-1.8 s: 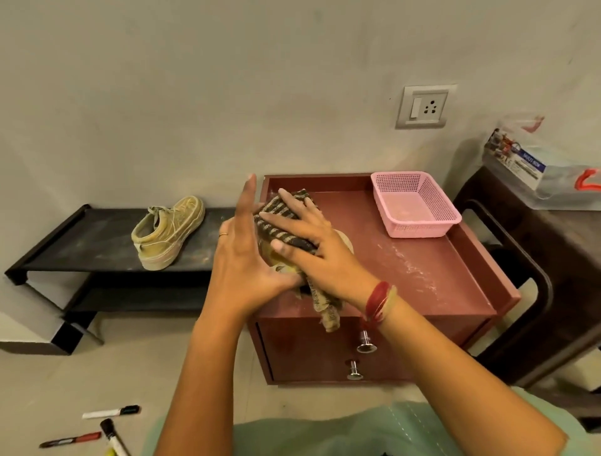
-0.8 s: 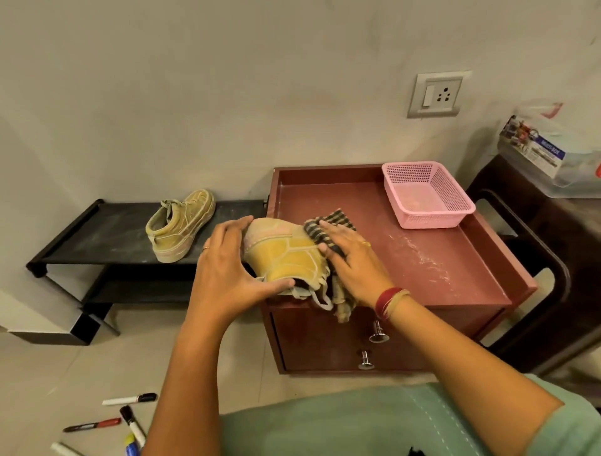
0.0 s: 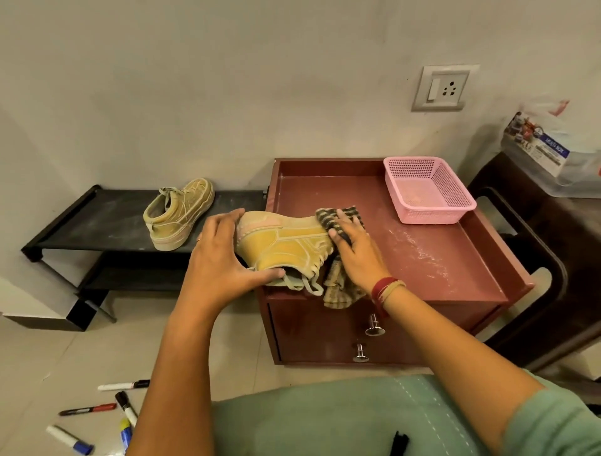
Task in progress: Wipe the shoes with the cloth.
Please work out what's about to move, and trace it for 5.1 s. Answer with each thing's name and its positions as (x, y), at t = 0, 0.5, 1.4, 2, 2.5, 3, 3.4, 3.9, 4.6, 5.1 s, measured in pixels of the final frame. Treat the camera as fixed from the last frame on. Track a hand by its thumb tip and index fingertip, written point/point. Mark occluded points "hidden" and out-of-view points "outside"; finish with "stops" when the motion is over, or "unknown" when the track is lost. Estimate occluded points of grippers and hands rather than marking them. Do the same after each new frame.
yellow sneaker: (289, 244) (288, 247) (291, 240) (302, 232) (305, 231) (334, 223) (340, 206) (307, 211) (349, 204) (336, 207)
striped cloth: (340, 246) (335, 242) (357, 252) (344, 243) (353, 265) (389, 217) (382, 226) (345, 237) (396, 214) (383, 230)
left hand: (284, 272)/(243, 206) (275, 276)/(245, 210) (287, 275)/(251, 205) (312, 257)/(268, 178) (307, 250)/(261, 180) (333, 250)/(333, 158) (342, 207)/(318, 142) (305, 173)/(287, 175) (380, 214)/(339, 160) (360, 219)/(327, 166)
right hand: (332, 229)/(332, 212) (317, 236)/(316, 214) (359, 219)/(353, 217) (333, 230)/(334, 212) (346, 236)/(345, 224) (391, 183)/(377, 177) (383, 189)/(370, 173) (334, 209)/(319, 206) (392, 184)/(374, 168) (375, 202)/(360, 183)

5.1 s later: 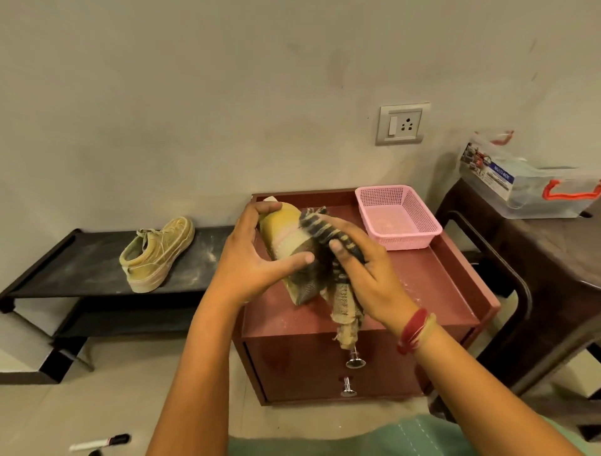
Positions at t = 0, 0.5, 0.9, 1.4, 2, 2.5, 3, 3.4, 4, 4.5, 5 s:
yellow sneaker: (293, 246) (245, 267) (239, 279) (242, 276) (252, 279) (246, 284) (251, 282) stops
striped cloth: (338, 265) (291, 282) (294, 287) (293, 290) (312, 289) (303, 290) (318, 297) (322, 301) (324, 303) (333, 294) (329, 301)
left hand: (314, 257)/(284, 207) (248, 285)/(215, 240) (242, 299)/(211, 240) (253, 298)/(224, 239) (253, 303)/(220, 242) (241, 305)/(213, 250) (241, 303)/(211, 248) (239, 304)/(211, 247) (240, 300)/(212, 248) (239, 303)/(212, 247) (239, 305)/(212, 249)
right hand: (327, 240)/(315, 221) (284, 263)/(271, 247) (276, 274)/(266, 257) (280, 271)/(272, 253) (293, 271)/(287, 252) (289, 280)/(284, 259) (309, 275)/(303, 259) (312, 277)/(308, 259) (316, 275)/(316, 253) (336, 254)/(328, 249) (320, 270)/(316, 257)

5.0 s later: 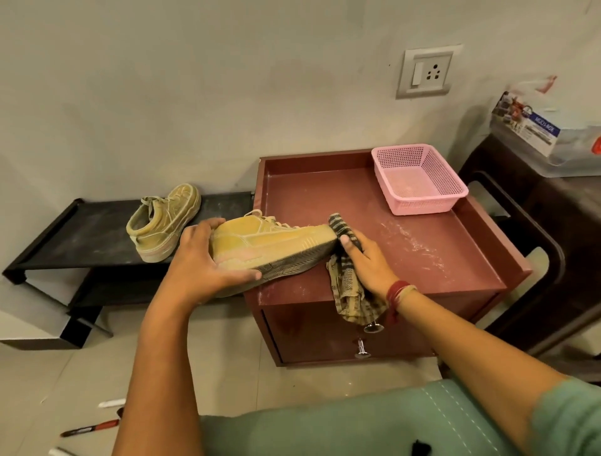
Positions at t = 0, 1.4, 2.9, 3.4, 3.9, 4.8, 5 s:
yellow sneaker: (270, 247) (265, 248) (254, 238) (259, 252) (269, 247) (256, 245) (257, 244)
striped cloth: (349, 268) (338, 255) (307, 248) (301, 254) (315, 252) (308, 236) (328, 246)
left hand: (257, 274)/(225, 215) (249, 288)/(225, 215) (264, 260)/(232, 197) (253, 279)/(231, 215) (279, 273)/(235, 214) (249, 281)/(216, 213) (248, 279)/(215, 213)
right hand: (340, 236)/(334, 222) (327, 230)/(319, 219) (299, 260)/(292, 222) (288, 272)/(268, 246) (299, 261)/(283, 235) (306, 253)/(292, 223) (326, 216)/(318, 214)

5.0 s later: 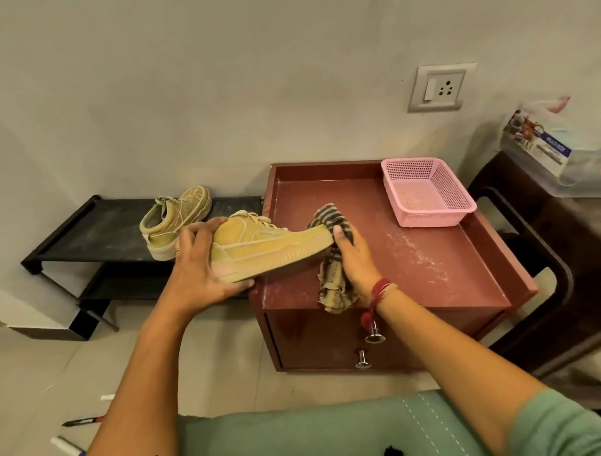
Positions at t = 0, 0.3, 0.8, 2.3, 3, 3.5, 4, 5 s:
yellow sneaker: (265, 248) (266, 247) (267, 247) (291, 256) (269, 251) (257, 245) (257, 251) (238, 224)
striped cloth: (333, 254) (312, 236) (309, 245) (367, 257) (315, 251) (354, 229) (287, 268) (382, 266)
left hand: (254, 282)/(226, 217) (253, 284)/(227, 219) (251, 281)/(227, 219) (275, 290)/(250, 223) (257, 283)/(229, 220) (237, 292)/(217, 216) (257, 294)/(238, 220) (250, 274)/(215, 219)
right hand: (333, 224)/(325, 222) (302, 266)/(288, 234) (311, 241)/(307, 222) (366, 231)/(354, 232) (298, 271)/(282, 245) (357, 206)/(352, 200) (287, 293)/(264, 263) (355, 244)/(359, 221)

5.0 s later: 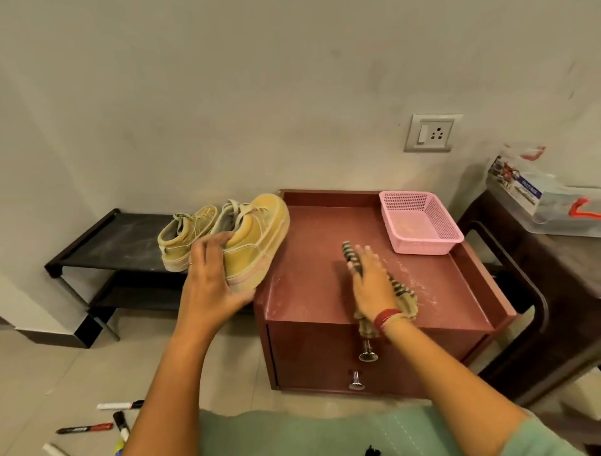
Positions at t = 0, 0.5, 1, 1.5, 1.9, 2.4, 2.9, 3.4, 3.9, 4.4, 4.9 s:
yellow sneaker: (250, 241) (226, 242) (239, 237) (235, 239) stops
yellow sneaker: (186, 237) (186, 237) (186, 237) (186, 237) (186, 237) (185, 232) (268, 231) (320, 265) (309, 258) stops
striped cloth: (376, 287) (355, 297) (347, 293) (340, 290) (328, 290) (334, 291) (361, 267) (363, 261) (380, 276) (355, 246) (335, 259)
left hand: (257, 285)/(232, 235) (232, 286)/(217, 242) (237, 272)/(231, 234) (206, 268)/(201, 237) (178, 280)/(171, 234) (173, 268)/(169, 230) (247, 279)/(250, 206) (306, 307)/(307, 242) (312, 299)/(293, 239) (316, 294)/(302, 232) (318, 296)/(302, 231)
right hand: (352, 265)/(356, 245) (311, 312)/(313, 282) (298, 286)/(299, 268) (288, 299)/(297, 280) (287, 293)/(287, 269) (301, 285)/(296, 267) (369, 242)/(366, 234) (370, 237)/(365, 227) (393, 240)/(357, 248) (344, 266)/(312, 241) (351, 274)/(319, 248)

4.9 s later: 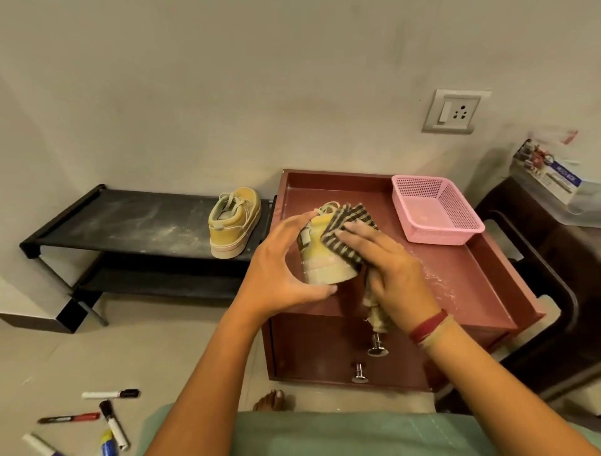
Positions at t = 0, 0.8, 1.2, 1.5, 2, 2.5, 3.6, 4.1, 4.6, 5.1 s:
yellow sneaker: (327, 248) (324, 250) (320, 254) (322, 252) (317, 251) (302, 262) (306, 264) (304, 258) (302, 257) (306, 255)
striped cloth: (357, 246) (346, 239) (336, 241) (346, 240) (347, 249) (314, 258) (329, 259) (338, 258) (354, 255) (357, 255)
left hand: (335, 288)/(319, 213) (332, 289)/(313, 216) (331, 291)/(312, 218) (329, 293)/(313, 221) (321, 292)/(306, 220) (302, 306)/(283, 225) (296, 304)/(292, 234) (298, 303)/(288, 232) (295, 301)/(282, 231) (290, 301)/(277, 233)
right hand: (375, 263)/(338, 233) (355, 242)/(324, 223) (346, 248)/(312, 230) (359, 245)/(322, 217) (359, 256)/(326, 222) (315, 268)/(282, 245) (338, 270)/(300, 245) (344, 276)/(306, 248) (351, 267)/(323, 238) (361, 263)/(336, 234)

